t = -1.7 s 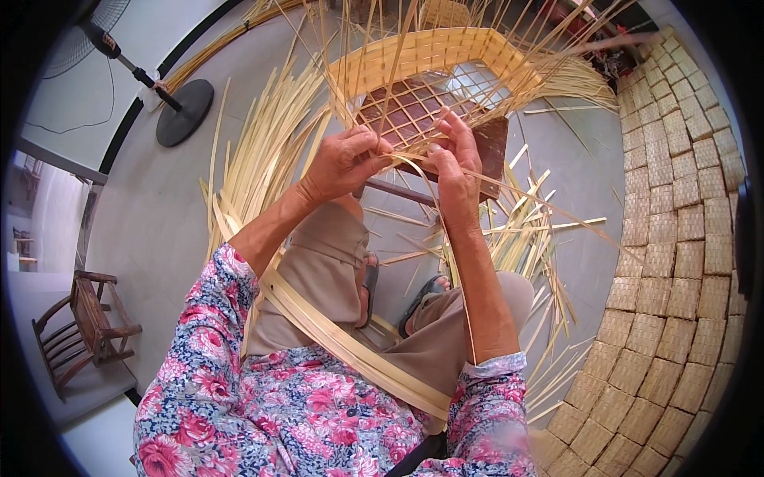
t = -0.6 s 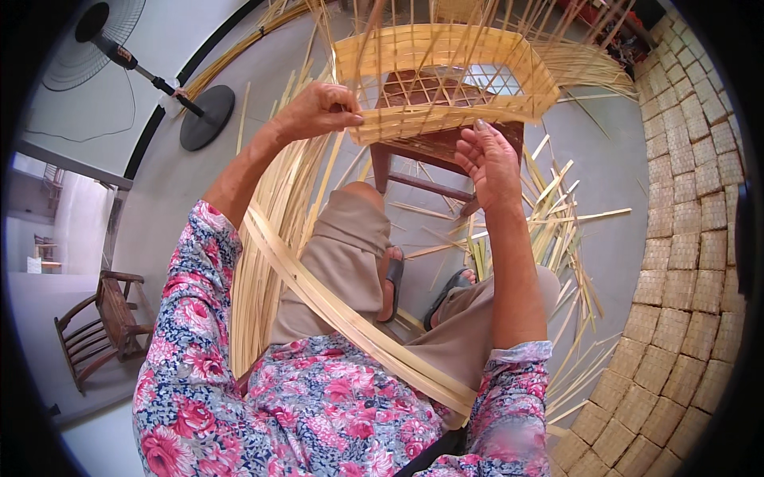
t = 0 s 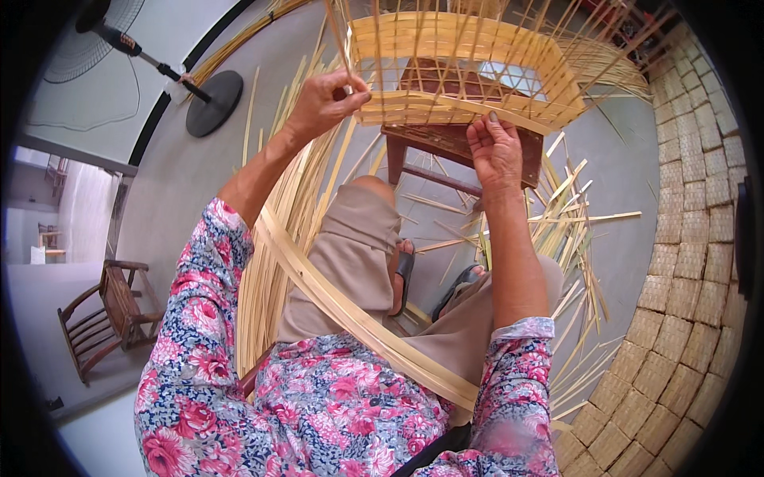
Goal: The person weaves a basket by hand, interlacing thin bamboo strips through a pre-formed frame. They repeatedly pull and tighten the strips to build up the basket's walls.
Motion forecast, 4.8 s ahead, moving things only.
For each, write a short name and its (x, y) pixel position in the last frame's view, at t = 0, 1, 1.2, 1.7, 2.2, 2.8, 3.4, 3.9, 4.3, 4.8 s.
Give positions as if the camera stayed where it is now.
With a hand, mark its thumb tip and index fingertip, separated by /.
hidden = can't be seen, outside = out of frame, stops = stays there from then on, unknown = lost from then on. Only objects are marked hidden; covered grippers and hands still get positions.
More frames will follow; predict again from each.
unfinished woven bamboo basket: (460, 74) (475, 63) (471, 63) (473, 62) (459, 64) (449, 90) (443, 91) (445, 95) (438, 103) (441, 102)
thin bamboo strip: (477, 107) (494, 131) (486, 134) (515, 123) (510, 110) (457, 126) (453, 129) (456, 135) (450, 145) (468, 160)
left hand: (363, 96)/(362, 92) (448, 102)/(447, 97) (445, 103)/(443, 97) (452, 89)/(447, 87) (453, 93)/(451, 84) (415, 116)/(415, 106) (417, 118)/(417, 112) (417, 120)/(418, 110) (407, 149)/(412, 132) (443, 146)/(446, 139)
right hand: (491, 113)/(493, 113) (490, 107)/(486, 97) (470, 94)/(470, 68) (494, 101)/(489, 98) (471, 99)/(477, 96) (493, 123)/(507, 119) (476, 123)/(487, 111) (490, 127)/(494, 136) (591, 194)/(583, 190) (476, 187)/(468, 184)

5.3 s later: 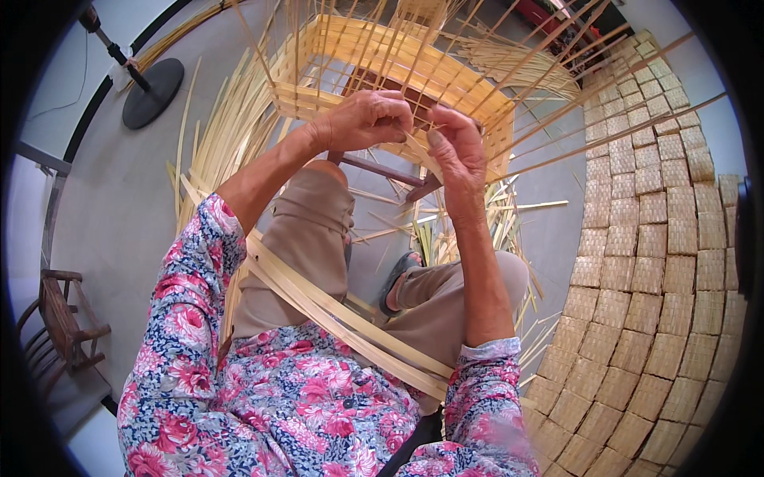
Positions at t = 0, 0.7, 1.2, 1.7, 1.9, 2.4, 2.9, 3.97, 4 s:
unfinished woven bamboo basket: (396, 91) (399, 94) (403, 99) (398, 99) (410, 81) (407, 76) (405, 100) stops
thin bamboo strip: (418, 147) (429, 136) (435, 141) (436, 137) (444, 121) (444, 123) hidden hidden hidden
left hand: (401, 138)/(401, 130) (411, 120)/(409, 118) (403, 121)/(408, 121) (402, 118)/(410, 120) (414, 105)/(424, 105) (411, 110)/(430, 102) (281, 203)/(285, 187) (306, 172)/(286, 163) (315, 170)/(293, 160)
right hand: (434, 132)/(439, 110) (441, 157)/(453, 145) (454, 147)/(465, 151) (463, 146)/(466, 145) (469, 132)/(471, 134) (465, 128)/(468, 136) (498, 173)/(500, 165) (521, 286)/(514, 281) (526, 287)/(519, 283)

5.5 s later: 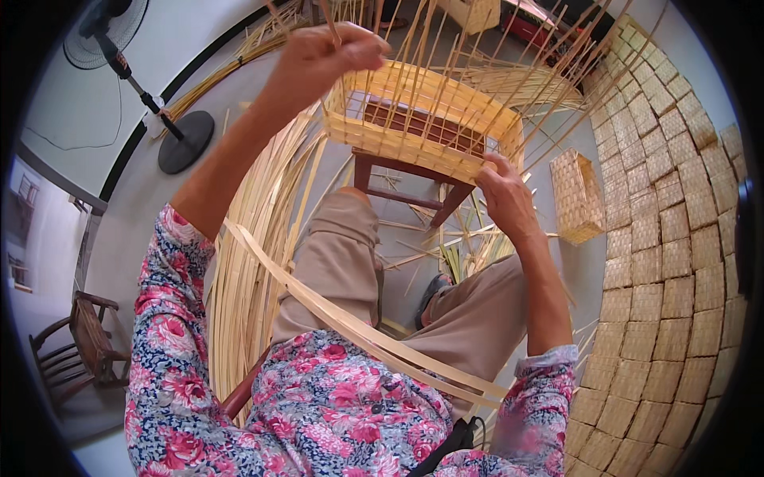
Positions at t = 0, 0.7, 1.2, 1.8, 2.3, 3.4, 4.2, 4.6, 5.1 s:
unfinished woven bamboo basket: (424, 123) (426, 120) (429, 123) (432, 129) (400, 114) (370, 101) (373, 96) (386, 110) (399, 104)
thin bamboo strip: (448, 149) (418, 131) (429, 140) (439, 145) (508, 174) (508, 56) (504, 133) (525, 151) (520, 151)
left hand: (378, 64)/(384, 34) (441, 70)/(439, 48) (483, 115)/(495, 84) (536, 145)/(542, 115) (481, 136)/(490, 135) (463, 147)/(486, 145) (455, 165)/(481, 153) outside (391, 110)/(415, 80)
right hand: (484, 181)/(483, 177) (449, 153)/(447, 151) (444, 154)/(441, 153) (441, 149)/(439, 150) (524, 213)/(520, 208) (582, 188)/(566, 177) (546, 196)/(539, 188) (554, 195)/(547, 183) (555, 185)/(547, 184)

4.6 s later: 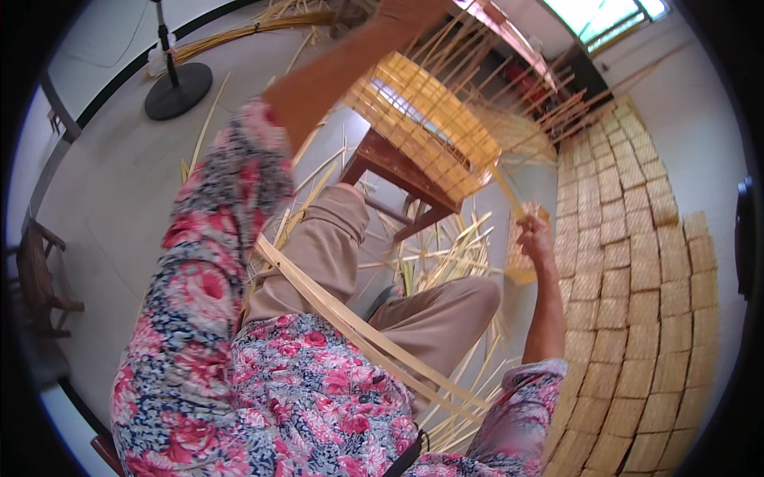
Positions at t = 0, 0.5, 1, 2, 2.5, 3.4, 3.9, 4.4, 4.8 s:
unfinished woven bamboo basket: (424, 123) (422, 119) (421, 115) (440, 136) (432, 155) (441, 147) (431, 127) (433, 111) (439, 114)
thin bamboo strip: (506, 191) (504, 190) (500, 197) (515, 223) (506, 224) (507, 201) (495, 180) (477, 233) (459, 224)
left hand: outside (409, 122)/(442, 103) (405, 134)/(435, 120) (457, 174)/(458, 170) (428, 198)/(438, 191) (420, 181)/(424, 171) (407, 166)/(403, 160) (420, 168)/(415, 156) (419, 167)/(415, 157)
right hand: (522, 235)/(518, 223) (527, 226)/(520, 224) (522, 232)/(515, 225) (467, 186)/(467, 183) (440, 199)/(458, 207) (438, 179)/(454, 185) (472, 181)/(469, 173) (459, 158)/(450, 134) (469, 150)/(466, 145)

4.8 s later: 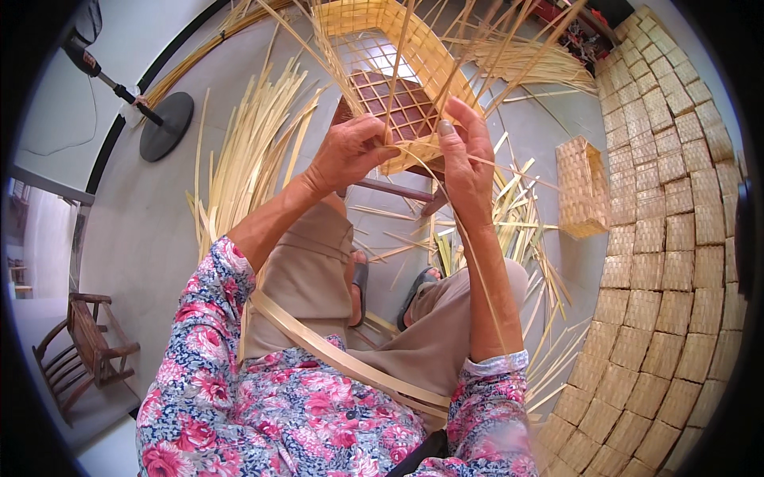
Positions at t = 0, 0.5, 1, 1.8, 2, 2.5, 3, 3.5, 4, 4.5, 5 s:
unfinished woven bamboo basket: (396, 83) (399, 82) (401, 87) (383, 102) (377, 92) (388, 101) (381, 102) (371, 110) (361, 132) (371, 139) (397, 101)
thin bamboo strip: (456, 217) (482, 196) (523, 137) (446, 137) (444, 140) (430, 147) (416, 143) (487, 164) (477, 166) (471, 153) (486, 150)
left hand: (397, 153)/(388, 143) (394, 145)/(391, 138) (395, 144)/(390, 138) (324, 134)/(321, 131) (320, 117)/(319, 83) (328, 79)/(321, 54) (366, 144)/(365, 108) (392, 142)/(395, 137) (359, 197)/(372, 190) (369, 193)/(376, 176) (367, 159)/(362, 143)
right hand: (443, 120)/(443, 112) (497, 121)/(483, 102) (543, 145)/(530, 135) (462, 142)/(460, 137) (456, 145)/(454, 142) (442, 157)/(433, 148) (422, 151)/(417, 148) (407, 146)/(406, 147) (374, 189)/(406, 178) (379, 184)/(390, 168) (383, 147)/(411, 148)

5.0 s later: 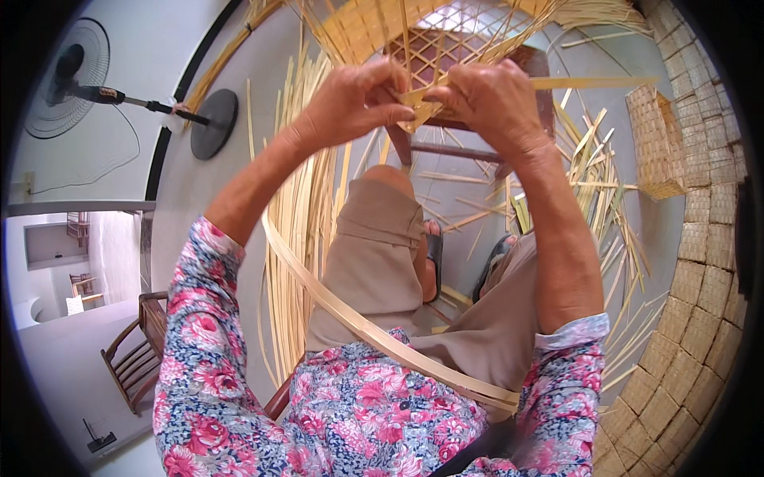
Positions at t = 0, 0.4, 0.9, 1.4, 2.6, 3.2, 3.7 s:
unfinished woven bamboo basket: (430, 42) (436, 19) (432, 20) (424, 11) (438, 18) (433, 25) (421, 16)
thin bamboo strip: (549, 83) (501, 55) (492, 83) (500, 180) (529, 35) (551, 59) (561, 73)
left hand: (411, 112)/(400, 95) (394, 93)/(387, 91) (403, 96)/(392, 88) (405, 94)/(392, 85) (392, 87)/(382, 79) (349, 87)/(349, 83) (424, 66)/(422, 53)
right hand: (426, 95)/(461, 94) (465, 79)/(452, 72) (496, 48)/(482, 54) (420, 63)/(423, 72) (438, 59)/(461, 29) (517, 42)/(510, 43) (488, 61)/(488, 54)

